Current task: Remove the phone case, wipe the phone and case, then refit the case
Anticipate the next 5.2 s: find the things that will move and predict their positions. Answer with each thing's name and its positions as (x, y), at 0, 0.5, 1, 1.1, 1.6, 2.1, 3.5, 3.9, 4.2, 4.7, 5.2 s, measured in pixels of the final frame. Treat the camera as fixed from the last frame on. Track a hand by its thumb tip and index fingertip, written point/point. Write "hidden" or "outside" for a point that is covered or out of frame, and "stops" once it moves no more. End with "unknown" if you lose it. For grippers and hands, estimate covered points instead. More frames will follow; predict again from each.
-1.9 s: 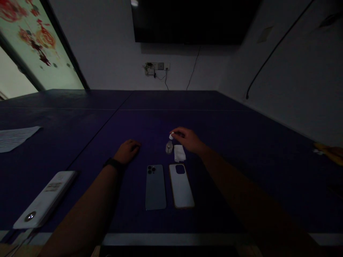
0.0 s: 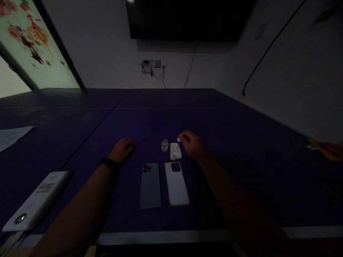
white dropper cap: (179, 139) (172, 126) (165, 139) stops
folded white tissue: (176, 151) (176, 151) (176, 151) (176, 151) (176, 152) (179, 146) (177, 152) (164, 161) (167, 158) (183, 147) (195, 140)
white phone case with tan rim: (177, 183) (177, 183) (177, 183) (177, 183) (177, 183) (177, 183) (172, 194) (171, 198) (172, 187) (172, 170) (170, 169)
left hand: (134, 147)/(137, 145) (134, 147)/(137, 145) (134, 147)/(137, 145) (134, 147)/(137, 145) (134, 146)/(137, 145) (163, 163)/(161, 162) (168, 157)/(182, 167) (163, 156)/(174, 171) (160, 153)/(177, 164) (159, 157)/(182, 161) (159, 156)/(180, 158)
right hand: (179, 135)/(180, 139) (173, 124)/(173, 126) (165, 137)/(164, 139) (165, 139)/(163, 139) (173, 145)/(173, 143) (181, 140)/(182, 140) (184, 151)/(184, 150) (168, 168)/(161, 163) (172, 163)/(166, 161) (191, 151)/(192, 147) (200, 140)/(202, 140)

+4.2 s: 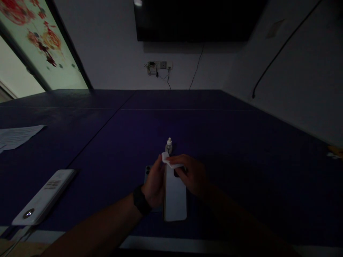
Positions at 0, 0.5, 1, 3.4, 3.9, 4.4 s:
folded white tissue: (171, 161) (188, 151) (201, 143) (164, 169) (167, 166) (165, 175)
white phone case with tan rim: (175, 192) (175, 174) (173, 172) hidden (168, 176) (164, 172)
left hand: (164, 155)/(181, 168) (163, 159)/(186, 164) (162, 158)/(184, 161) unknown
right hand: (176, 166)/(169, 164) (196, 155)/(197, 151) (206, 144)/(208, 144) (167, 180)/(157, 181) (170, 179)/(160, 178) (168, 188)/(162, 187)

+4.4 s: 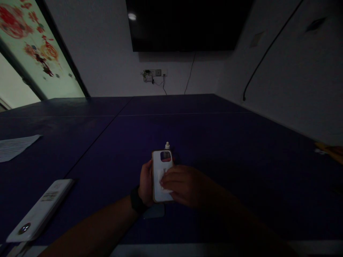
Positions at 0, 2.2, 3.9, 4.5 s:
folded white tissue: (165, 179) (168, 168) (167, 189) (169, 187)
white phone case with tan rim: (163, 176) (171, 186) (168, 180) (168, 183)
left hand: (156, 159)/(170, 163) (162, 165)/(171, 171) (160, 161)/(174, 165) unknown
right hand: (168, 192)/(162, 192) (168, 177)/(161, 176) (165, 194)/(162, 196) (167, 192)/(164, 194)

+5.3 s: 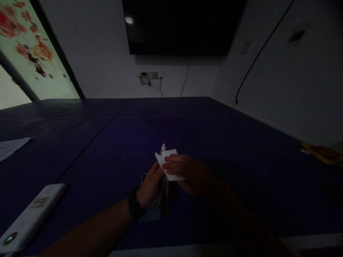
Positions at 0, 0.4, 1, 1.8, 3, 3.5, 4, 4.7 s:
folded white tissue: (170, 165) (164, 179) (170, 163) (163, 182) (165, 182) (164, 180) (168, 177) (189, 157)
white phone case with tan rim: (165, 189) (162, 182) (164, 187) hidden (155, 177) (154, 175) stops
right hand: (174, 178)/(164, 175) (173, 187)/(160, 186) (175, 179)/(163, 177) (168, 192)/(157, 191) (175, 203)/(162, 195) (173, 200)/(160, 193) (179, 195)/(165, 187) (194, 151)/(188, 148)

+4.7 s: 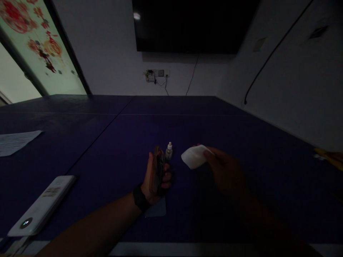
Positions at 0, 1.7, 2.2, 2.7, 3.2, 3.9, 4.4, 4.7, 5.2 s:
folded white tissue: (196, 156) (167, 194) (205, 151) (172, 172) (169, 168) (178, 164) (181, 162) (206, 144) (207, 142)
white phone case with tan rim: (158, 171) (169, 175) (174, 170) hidden hidden hidden hidden (185, 152) (183, 153)
left hand: (152, 153)/(165, 158) (173, 164)/(169, 162) (173, 166)/(174, 161) (173, 178)/(176, 182) unknown
right hand: (202, 150)/(195, 147) (182, 212)/(167, 206) (220, 159)/(208, 145) (174, 196)/(161, 184) (172, 187)/(159, 178) (181, 181)/(167, 172) (185, 175)/(172, 168) (206, 147)/(202, 140) (208, 153)/(204, 139)

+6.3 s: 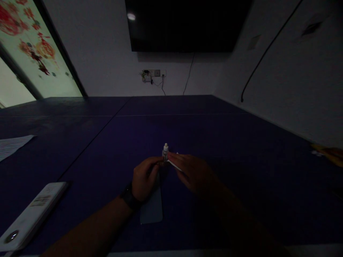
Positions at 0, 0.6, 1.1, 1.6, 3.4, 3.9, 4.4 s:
folded white tissue: (175, 163) (164, 171) (175, 174) (196, 154) (155, 209) (158, 204) (163, 184)
white phone case with tan rim: (170, 161) (159, 173) (161, 173) (180, 154) (166, 184) (165, 184) (165, 189)
left hand: (159, 164)/(164, 159) (145, 153)/(166, 156) (146, 152)/(166, 158) (144, 152)/(164, 154) (153, 159)/(175, 167) (152, 158)/(176, 164) (153, 158)/(176, 164)
right hand: (181, 167)/(168, 157) (164, 167)/(155, 158) (176, 171)/(167, 165) (189, 158)/(187, 155) (159, 206)/(164, 210) (162, 204)/(166, 208) (167, 194)/(166, 196)

